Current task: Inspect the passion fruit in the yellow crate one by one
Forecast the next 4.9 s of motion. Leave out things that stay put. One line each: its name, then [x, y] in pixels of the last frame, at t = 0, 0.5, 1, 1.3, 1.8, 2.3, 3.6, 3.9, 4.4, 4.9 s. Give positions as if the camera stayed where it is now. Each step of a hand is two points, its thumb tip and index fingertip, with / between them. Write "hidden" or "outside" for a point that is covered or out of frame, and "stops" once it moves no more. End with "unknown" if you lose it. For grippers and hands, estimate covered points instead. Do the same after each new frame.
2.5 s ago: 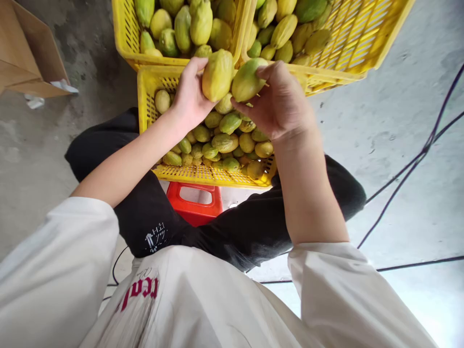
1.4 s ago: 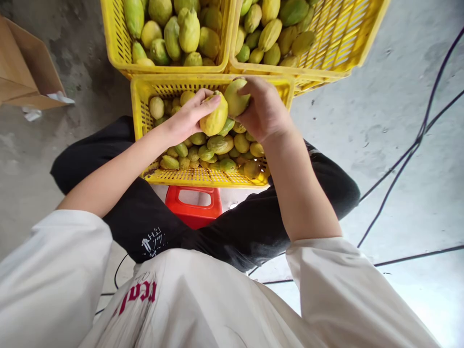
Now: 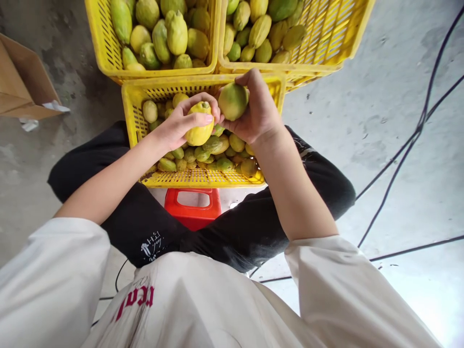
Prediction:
yellow ridged fruit: [199, 124] [197, 109] [193, 115] [195, 117] [206, 112] [196, 117] [204, 108] [195, 113] [191, 102] outside
small yellowish-green fruit: [233, 102] [233, 96] [238, 101] [235, 103] [252, 89] [243, 94] hidden [233, 105] [228, 111] hidden
left hand: [220, 117]/[210, 114] [200, 66]/[205, 95] [204, 85]/[203, 96] [211, 80]/[206, 98] [189, 92]/[212, 88] [209, 87]/[205, 97] [195, 85]/[203, 85] [192, 87]/[202, 92] [178, 86]/[190, 84] [122, 33]/[148, 22]
right hand: [232, 73]/[233, 82] [245, 75]/[239, 73] [240, 69]/[243, 79] [234, 77]/[237, 85] [261, 63]/[250, 62] [253, 71]/[242, 72] unknown

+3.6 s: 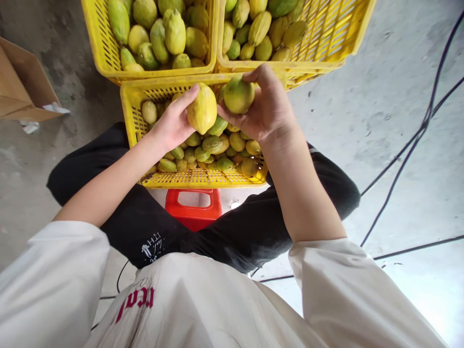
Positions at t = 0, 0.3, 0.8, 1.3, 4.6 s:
yellow ridged fruit: [202, 108] [194, 114] [189, 103] outside outside
left hand: [193, 85]/[201, 85] [190, 87]/[201, 93] [176, 87]/[188, 84] [118, 34]/[145, 23] unknown

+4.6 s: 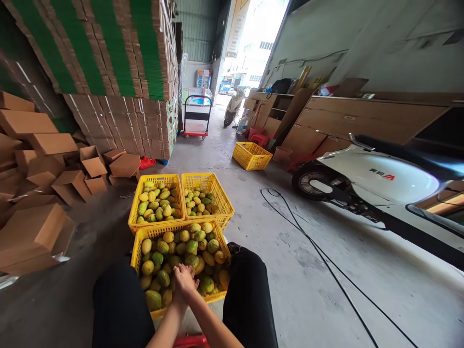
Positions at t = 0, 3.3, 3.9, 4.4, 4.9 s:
pointed yellow-green fruit: hidden hidden [159, 286] [178, 239] [179, 236]
large green oval fruit: hidden hidden [169, 269] [190, 236] [195, 235]
right hand: [176, 275]/[172, 269] [159, 292]/[161, 278] [167, 276]/[170, 264] [185, 224]/[188, 230] [192, 226]/[190, 227]

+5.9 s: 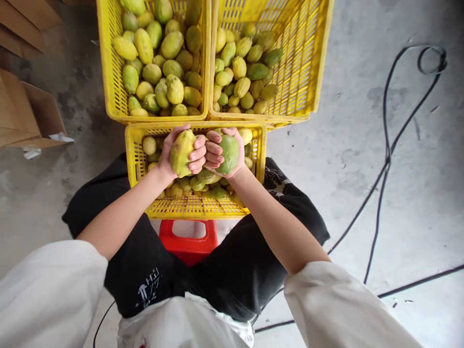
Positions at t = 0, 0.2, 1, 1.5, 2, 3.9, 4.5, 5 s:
pointed yellow-green fruit: [182, 153] [181, 155] [181, 153] [181, 151] [181, 152] [197, 149] [200, 140] [191, 141]
large green oval fruit: [227, 154] [229, 158] [229, 156] [229, 155] [227, 153] [218, 147] [221, 139] [216, 135]
left hand: [184, 116]/[195, 135] [185, 119]/[200, 135] [185, 119]/[199, 135] [185, 118]/[199, 134] [185, 117]/[199, 132] [209, 134]/[206, 136] [201, 120]/[204, 123] [189, 119]/[197, 121]
right hand: [207, 119]/[209, 140] [212, 120]/[214, 140] [213, 116]/[210, 141] [210, 120]/[209, 140] [213, 121]/[208, 141] [214, 127]/[216, 134] [221, 119]/[217, 127] [224, 119]/[218, 124]

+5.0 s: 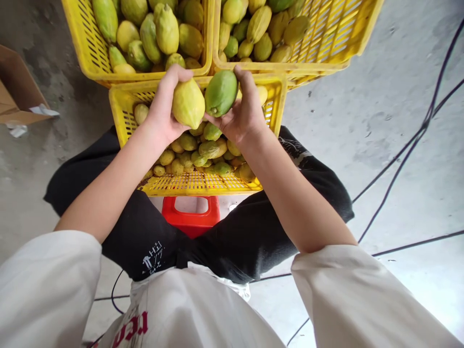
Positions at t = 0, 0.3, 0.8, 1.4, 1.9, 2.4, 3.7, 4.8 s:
pointed yellow-green fruit: [188, 103] [191, 109] [194, 107] [201, 94] [193, 99] [197, 102] [190, 101] [194, 101]
large green oval fruit: [221, 93] [230, 99] [232, 99] [231, 94] [221, 100] [230, 94] [219, 99] [220, 100]
left hand: [185, 71]/[195, 73] [195, 72]/[200, 86] [183, 63]/[210, 79] [207, 62]/[210, 72] [190, 75]/[205, 77] [209, 83]/[209, 89] [188, 81]/[201, 76] [202, 91]/[189, 89]
right hand: [232, 67]/[224, 77] [240, 68]/[229, 75] [240, 64]/[230, 78] [234, 62]/[225, 72] [237, 87]/[223, 81] [226, 74]/[226, 79] [227, 79]/[226, 84] [227, 81]/[225, 85]

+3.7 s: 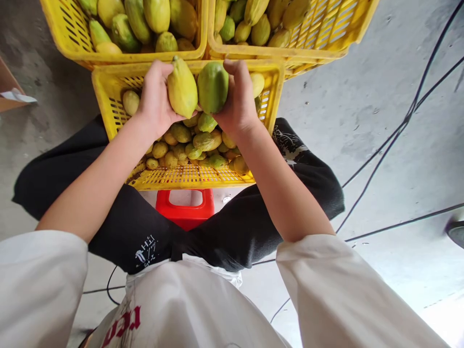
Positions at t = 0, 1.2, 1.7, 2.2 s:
left hand: [180, 65]/[194, 59] [195, 77]/[181, 75] [187, 80]/[192, 72] [205, 80]/[194, 75]
right hand: [221, 63]/[220, 69] [222, 66]/[220, 71] [203, 71]/[212, 75] [223, 72]/[214, 71]

